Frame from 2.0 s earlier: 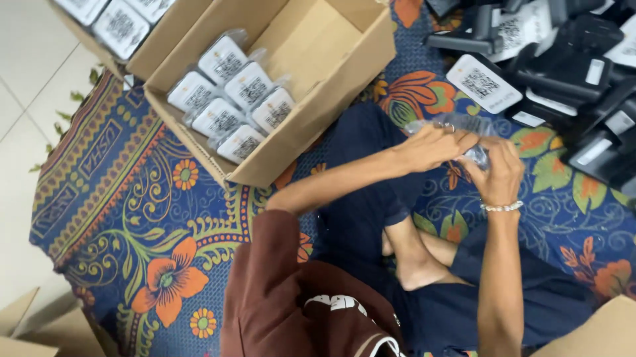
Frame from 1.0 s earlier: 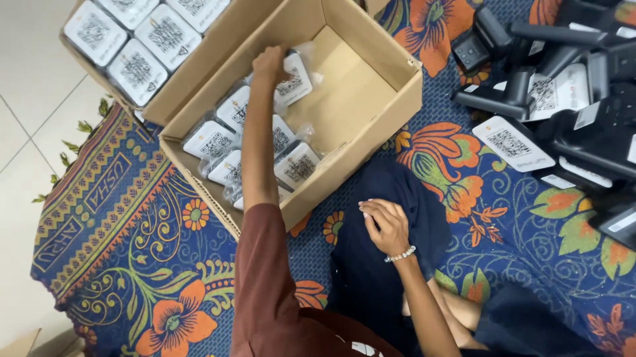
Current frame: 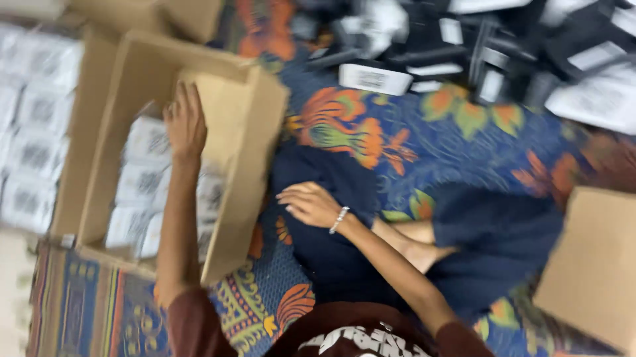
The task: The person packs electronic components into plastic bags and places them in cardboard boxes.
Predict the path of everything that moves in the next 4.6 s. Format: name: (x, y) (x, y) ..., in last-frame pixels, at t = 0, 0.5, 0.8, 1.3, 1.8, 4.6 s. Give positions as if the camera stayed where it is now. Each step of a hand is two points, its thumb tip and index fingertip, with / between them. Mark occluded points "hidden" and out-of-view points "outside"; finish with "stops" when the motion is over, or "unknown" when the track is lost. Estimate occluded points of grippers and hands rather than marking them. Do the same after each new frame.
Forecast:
black and white QR code payment device: (596, 101) (596, 101) (596, 101) (596, 101) (563, 85) (394, 114)
left hand: (195, 111)/(191, 83) (400, 128)/(423, 113) (456, 145)/(482, 129) (520, 132)/(529, 106) (538, 94)/(530, 96) (420, 150)/(412, 138)
right hand: (290, 208)/(284, 202) (533, 209)/(540, 197) (611, 233)/outside (624, 224)/outside (633, 227)/outside outside

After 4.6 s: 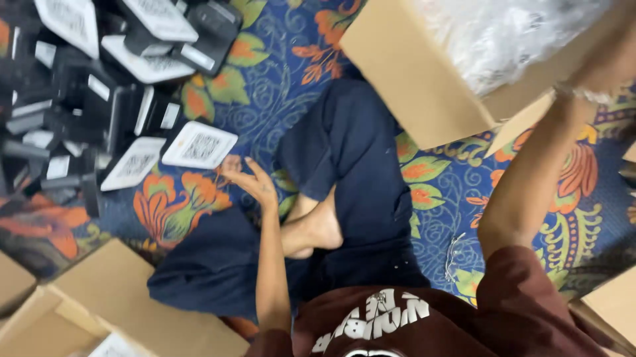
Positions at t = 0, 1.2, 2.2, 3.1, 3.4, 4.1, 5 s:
clear plastic bag: hidden outside (224, 176) (226, 229) (223, 255) (243, 271) (257, 277)
left hand: (247, 157)/(232, 157) (367, 128)/(365, 118) (248, 212)/(263, 193) (253, 230)/(268, 209) (239, 303)/(238, 287) (223, 236)/(214, 230) (220, 241)/(219, 236)
right hand: outside/(602, 2) outside (231, 164)/(210, 151) (270, 192)/(264, 194) (263, 193)/(254, 202) (261, 206)/(260, 195) (236, 205)/(227, 196)

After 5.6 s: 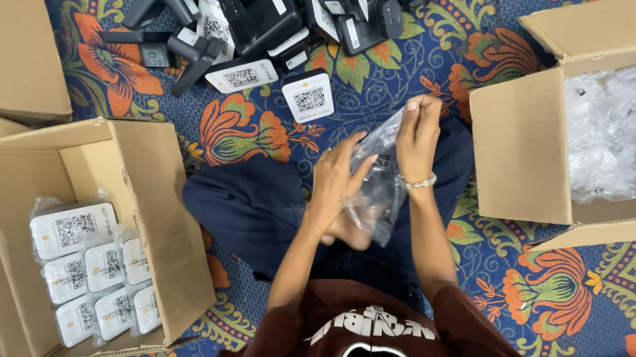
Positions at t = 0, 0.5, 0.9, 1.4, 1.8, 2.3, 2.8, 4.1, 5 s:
clear plastic bag: (376, 178) (390, 162) (398, 155) (391, 163) (382, 167) (376, 151) (364, 138) (410, 159) (400, 141)
left hand: (374, 157)/(362, 133) (338, 154)/(337, 146) (356, 163)/(354, 155) (338, 149)/(339, 147) (341, 126)/(332, 115) (353, 89)/(358, 90) (328, 89)/(330, 76) (345, 114)/(345, 116) (350, 119)/(341, 96)
right hand: (410, 103)/(407, 107) (461, 88)/(458, 94) (465, 86)/(465, 90) (453, 94)/(450, 99) (416, 100)/(419, 101) (423, 125)/(422, 110) (405, 185)/(420, 167) (484, 158)/(500, 155) (464, 117)/(467, 116)

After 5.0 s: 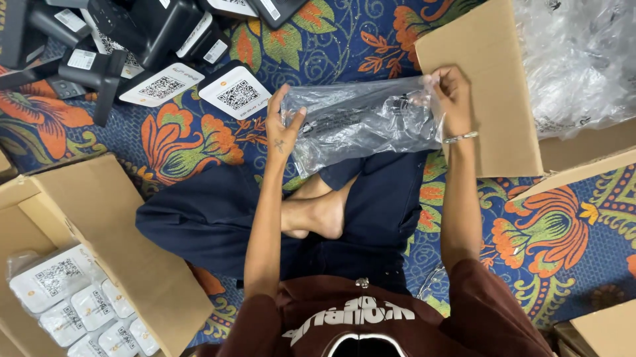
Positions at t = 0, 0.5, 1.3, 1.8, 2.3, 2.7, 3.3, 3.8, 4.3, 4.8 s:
clear plastic bag: (363, 122) (348, 117) (357, 125) (358, 147) (359, 141) (363, 139) (355, 142) (347, 146) (337, 145) (318, 161)
left hand: (304, 110)/(288, 85) (293, 106)/(276, 84) (288, 152)/(290, 154) (304, 193)/(298, 170) (294, 172)/(293, 166) (294, 172)/(295, 165) (290, 168)/(288, 158) (289, 183)/(280, 154) (280, 191)/(263, 158) (265, 213)/(243, 180)
right hand: (428, 82)/(432, 80) (447, 93)/(428, 103) (420, 162)/(429, 162) (412, 134)/(417, 133) (416, 124)/(411, 130) (433, 129)/(428, 135) (406, 110)/(406, 119) (401, 111)/(404, 111) (406, 93)/(400, 103) (375, 92)/(371, 103)

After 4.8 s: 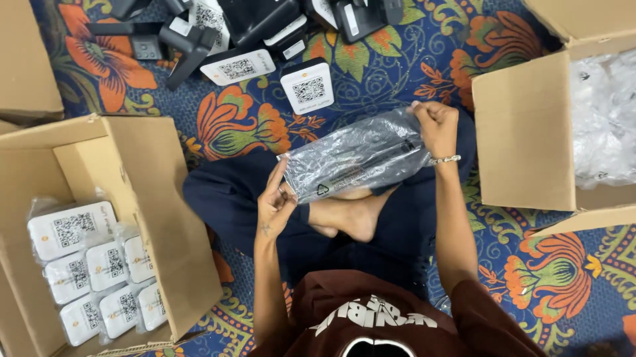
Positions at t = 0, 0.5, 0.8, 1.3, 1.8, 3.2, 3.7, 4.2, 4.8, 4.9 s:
black and white QR code payment device: (307, 87) (307, 87) (307, 87) (307, 87) (307, 87) (307, 87) (322, 77) (306, 91) (346, 120) (348, 132)
clear plastic bag: (356, 156) (347, 168) (331, 138) (282, 86) (180, 105) (191, 137) (179, 130) (210, 144) (254, 117) (258, 125)
left hand: (296, 197)/(283, 161) (291, 200)/(274, 167) (252, 156)/(243, 119) (292, 150)/(274, 122) (294, 86)/(274, 48) (239, 75)/(239, 61) (236, 94)/(232, 88) (264, 111)/(260, 105) (292, 136)/(293, 91) (301, 140)/(304, 99)
right hand: (417, 103)/(411, 113) (419, 104)/(409, 107) (415, 75)/(406, 80) (352, 24)/(346, 29) (289, 55)/(288, 56) (268, 41)/(254, 24) (334, 66)/(341, 59) (333, 88)/(320, 101) (363, 123)/(366, 106) (362, 134)/(370, 116)

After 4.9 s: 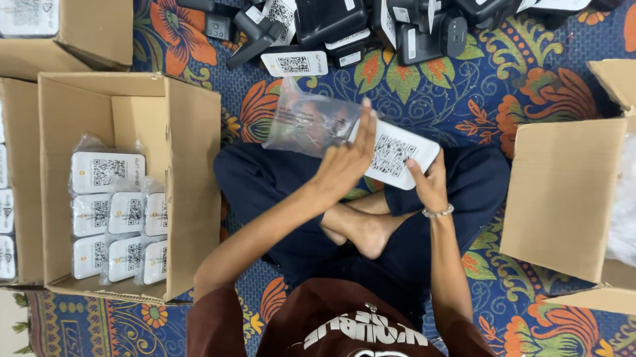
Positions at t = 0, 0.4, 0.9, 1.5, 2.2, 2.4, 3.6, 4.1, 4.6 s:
black and white QR code payment device: (394, 154) (369, 151) (362, 147) (364, 123) (369, 124) (378, 120) (395, 98) (397, 101) (389, 98)
clear plastic bag: (318, 124) (335, 126) (371, 152) (370, 134) (376, 132) (381, 118) (389, 108) (390, 109) (383, 99)
left hand: (352, 148)/(368, 111) (387, 177)/(406, 148) (396, 195)/(419, 168) (381, 169)/(394, 148) (351, 154)/(353, 145) (336, 127)/(335, 125) (357, 108)/(377, 74) (361, 109)/(372, 74) (369, 149)/(380, 116)
right hand: (408, 159)/(419, 144) (399, 172)/(408, 147) (388, 175)/(389, 160) (378, 148)/(369, 139) (425, 142)/(402, 126) (435, 110)/(431, 107) (419, 103)/(420, 84) (415, 108)/(403, 79) (392, 105)/(398, 81)

